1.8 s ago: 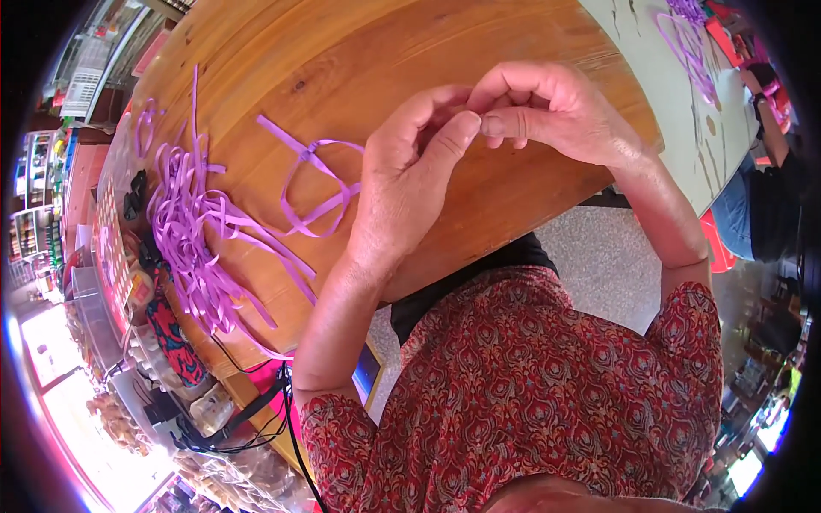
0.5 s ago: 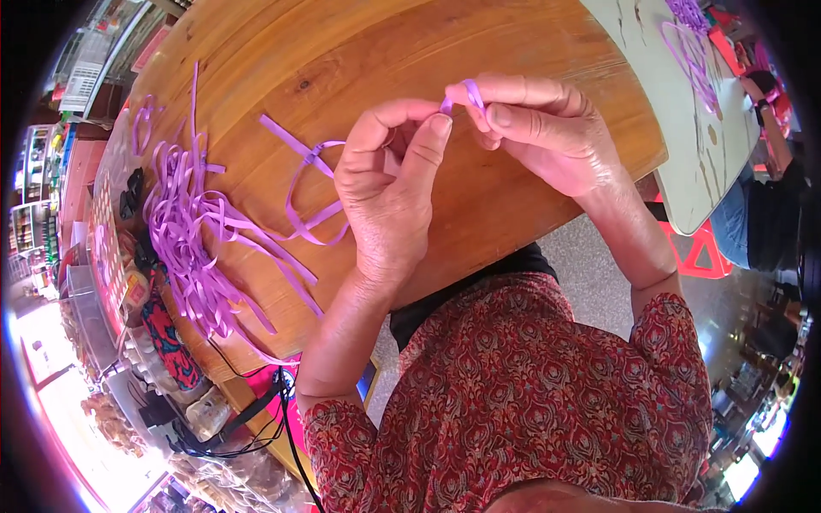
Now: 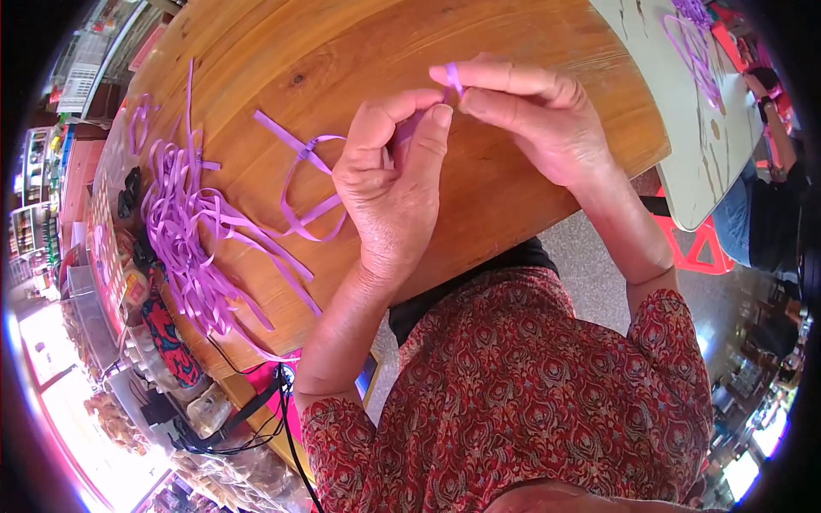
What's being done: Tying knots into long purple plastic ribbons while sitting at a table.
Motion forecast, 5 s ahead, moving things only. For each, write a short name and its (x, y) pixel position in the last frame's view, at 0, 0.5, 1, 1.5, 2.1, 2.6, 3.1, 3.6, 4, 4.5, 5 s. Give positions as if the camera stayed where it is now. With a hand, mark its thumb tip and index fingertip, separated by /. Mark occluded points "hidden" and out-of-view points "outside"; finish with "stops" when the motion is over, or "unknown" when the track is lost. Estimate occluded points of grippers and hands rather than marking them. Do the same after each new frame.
long purple ribbon: (450, 87) (441, 101) (443, 115) (425, 124) (428, 109) (421, 111) (422, 109) (449, 112) (453, 111) (455, 110) (478, 133)
left hand: (438, 114)/(434, 98) (451, 115)/(442, 105) (432, 128)/(432, 114) (431, 126)/(430, 117) (430, 111)/(424, 106) (404, 124)/(413, 111) (410, 121)/(412, 109) (441, 134)/(436, 113) (437, 132)/(432, 116) (431, 130)/(428, 115) (460, 145)/(459, 138)
right hand: (472, 101)/(443, 71) (473, 110)/(452, 89) (463, 131)/(438, 106) (467, 110)/(438, 88) (455, 113)/(451, 100) (446, 110)/(439, 115) (452, 117)/(441, 98) (468, 105)/(467, 99) (477, 105)/(472, 97) (493, 105)/(478, 62) (513, 141)/(507, 113)

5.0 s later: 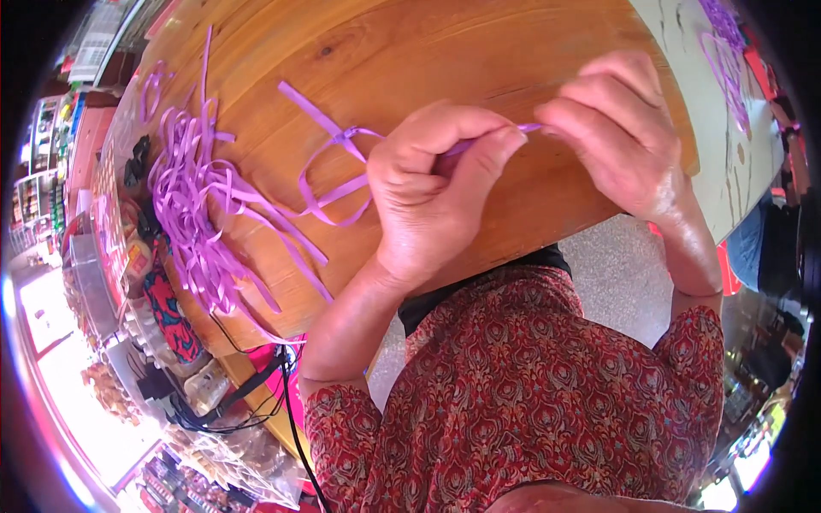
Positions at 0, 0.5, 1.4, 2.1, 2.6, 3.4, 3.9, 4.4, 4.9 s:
long purple ribbon: (523, 128) (471, 163) (368, 100) (430, 60) (380, 167) (448, 73) (460, 96) (454, 46) (445, 47)
left hand: (503, 138)/(503, 132) (549, 157)/(542, 137) (145, 154)/(147, 143) (355, 74)/(340, 83) (490, 68)/(497, 62) (421, 72)/(422, 72) (434, 79)/(431, 66) (436, 78)/(432, 58) (439, 78)/(434, 58)
right hand: (557, 141)/(557, 112) (491, 163)/(459, 103) (559, 86)/(537, 73) (584, 70)/(568, 53) (521, 50)/(499, 29) (495, 85)/(477, 53) (490, 118)/(466, 106) (489, 66)/(453, 39) (475, 72)/(442, 41)

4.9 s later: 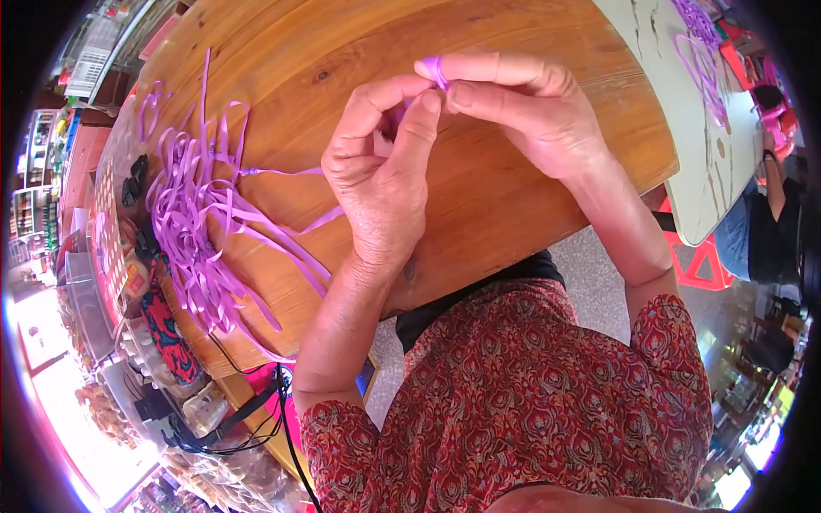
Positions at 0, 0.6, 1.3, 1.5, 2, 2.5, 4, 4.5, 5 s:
long purple ribbon: (435, 72) (435, 92) (458, 108) (449, 114) (460, 132) (453, 103) (472, 109) (475, 112) (351, 180)
left hand: (430, 101)/(425, 82) (435, 106)/(430, 94) (458, 124)/(457, 112) (449, 118)/(449, 105) (454, 128)/(454, 115) (451, 116)/(444, 103) (474, 133)/(469, 106) (465, 128)/(461, 112) (466, 130)/(470, 117)
right hand: (462, 94)/(432, 67) (461, 108)/(449, 82) (485, 120)/(463, 93) (486, 105)/(474, 94) (483, 110)/(477, 102) (480, 114)/(482, 102) (493, 108)/(499, 103) (501, 102)/(496, 93) (492, 153)/(470, 105)

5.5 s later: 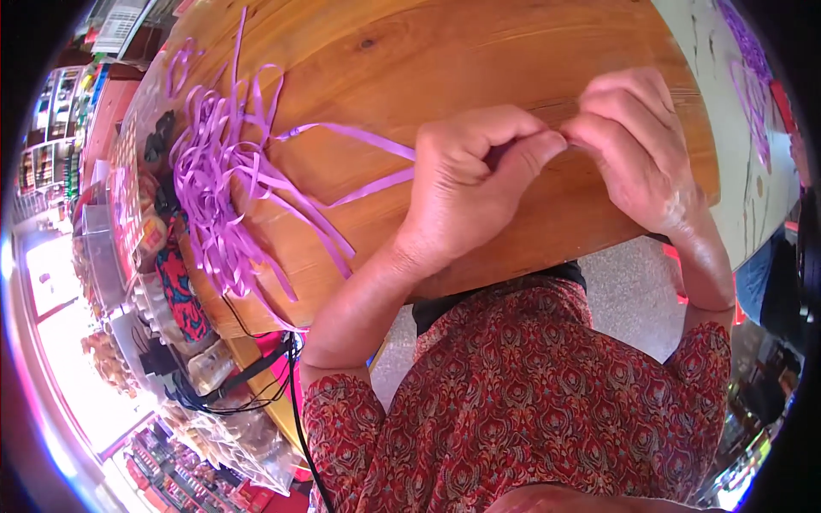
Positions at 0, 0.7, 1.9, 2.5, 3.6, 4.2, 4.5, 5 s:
long purple ribbon: (404, 164) (551, 127) (403, 121) (450, 166) (514, 91) (564, 171) (538, 171) (491, 180)
left hand: (547, 141)/(547, 144) (527, 131)/(528, 130) (384, 157)/(378, 133) (424, 152)/(463, 154) (207, 231)/(199, 219) (228, 165)/(248, 186) (411, 137)/(419, 97) (441, 193)/(472, 189)
right hand: (584, 145)/(589, 127) (594, 151)/(599, 97) (661, 59)/(658, 20) (485, 176)/(475, 142) (735, 112)/(732, 100) (762, 120)/(758, 89) (657, 105)/(647, 67) (494, 194)/(467, 144)

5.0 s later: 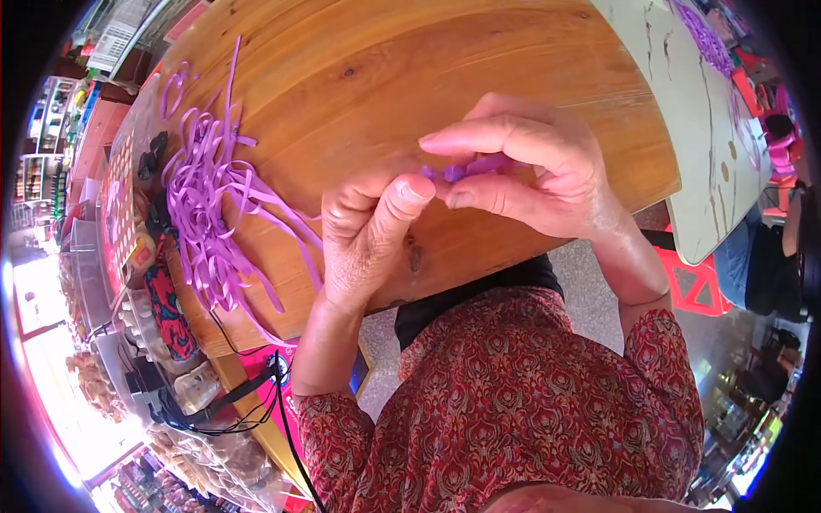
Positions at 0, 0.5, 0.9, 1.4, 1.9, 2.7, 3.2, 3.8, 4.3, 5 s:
long purple ribbon: (454, 172) (452, 167) (456, 159) (449, 158) (452, 160) (457, 167) (451, 168) (450, 182) (460, 188) (417, 164)
left hand: (413, 182)/(440, 183) (415, 169)/(441, 175) (442, 175)/(439, 157) (439, 176)/(432, 150) (439, 176)/(437, 160) (437, 174)/(437, 160) (444, 179)/(442, 160) (431, 197)/(436, 174) (443, 226)/(459, 203) (385, 178)/(404, 176)
right hand: (458, 187)/(432, 142) (465, 182)/(455, 159) (472, 176)/(451, 140) (477, 161)/(468, 130) (475, 162)/(465, 143) (484, 175)/(480, 156) (480, 159)/(470, 150) (473, 186)/(479, 170) (476, 216)/(473, 214) (447, 226)/(455, 206)

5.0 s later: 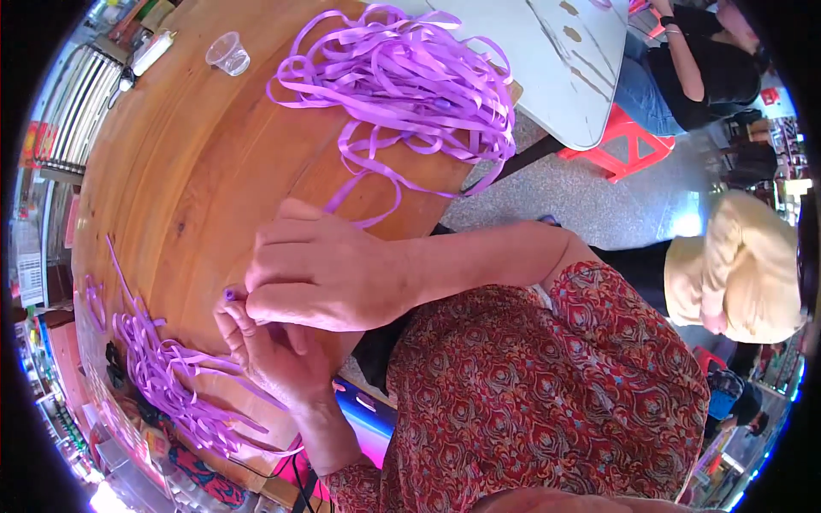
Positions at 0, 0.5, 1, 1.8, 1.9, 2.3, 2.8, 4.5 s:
long purple ribbon: (232, 295) (257, 309) (258, 375) (275, 364) (275, 366) (276, 367) (280, 371) (281, 374)
tangled bundle of knotted purple ribbons: (404, 87) (404, 87) (398, 77) (344, 42) (327, 50) (196, 123) (168, 241) (168, 241)
left hand: (228, 316)/(240, 303) (214, 302)/(223, 289) (168, 406)/(171, 391) (201, 358)/(209, 349) (203, 354)/(213, 347) (207, 349)/(216, 344) (216, 346)/(228, 341) (218, 344)/(230, 339)
right hand: (280, 327)/(267, 314) (295, 283)/(269, 242) (386, 105)/(367, 28) outside outside (106, 73)/(111, 102) (91, 181)/(89, 163) unknown

